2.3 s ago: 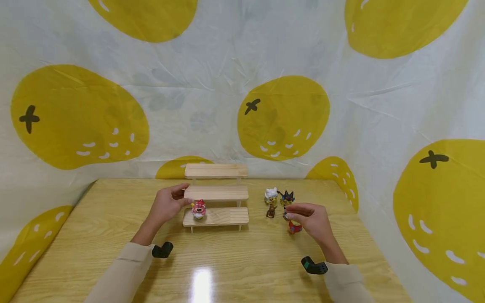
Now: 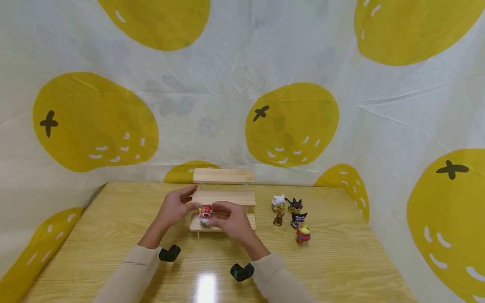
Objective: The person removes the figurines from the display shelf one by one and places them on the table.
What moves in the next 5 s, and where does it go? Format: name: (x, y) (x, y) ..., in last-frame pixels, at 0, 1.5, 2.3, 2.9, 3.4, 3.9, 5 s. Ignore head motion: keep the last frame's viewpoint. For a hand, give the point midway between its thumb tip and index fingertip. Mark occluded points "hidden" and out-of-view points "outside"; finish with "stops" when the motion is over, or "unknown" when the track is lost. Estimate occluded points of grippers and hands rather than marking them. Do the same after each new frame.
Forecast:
pink bear figurine: (206, 215) (225, 217) (243, 218) (251, 217) (259, 217) (268, 216) (279, 216)
right hand: (212, 214) (225, 216) (243, 217) (253, 216) (260, 217) (270, 215) (282, 213)

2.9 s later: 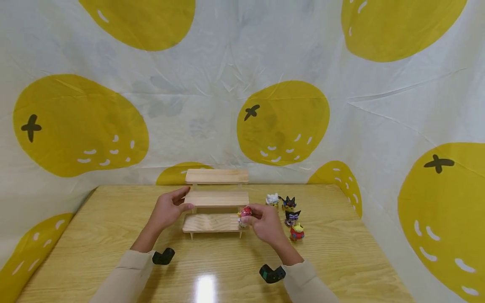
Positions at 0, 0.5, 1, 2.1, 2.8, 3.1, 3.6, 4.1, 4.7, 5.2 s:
pink bear figurine: (245, 217) (253, 216) (262, 215) (272, 215) (275, 217) (275, 218) (275, 219) stops
right hand: (246, 216) (253, 217) (263, 214) (276, 212) (278, 216) (278, 218) (278, 219) stops

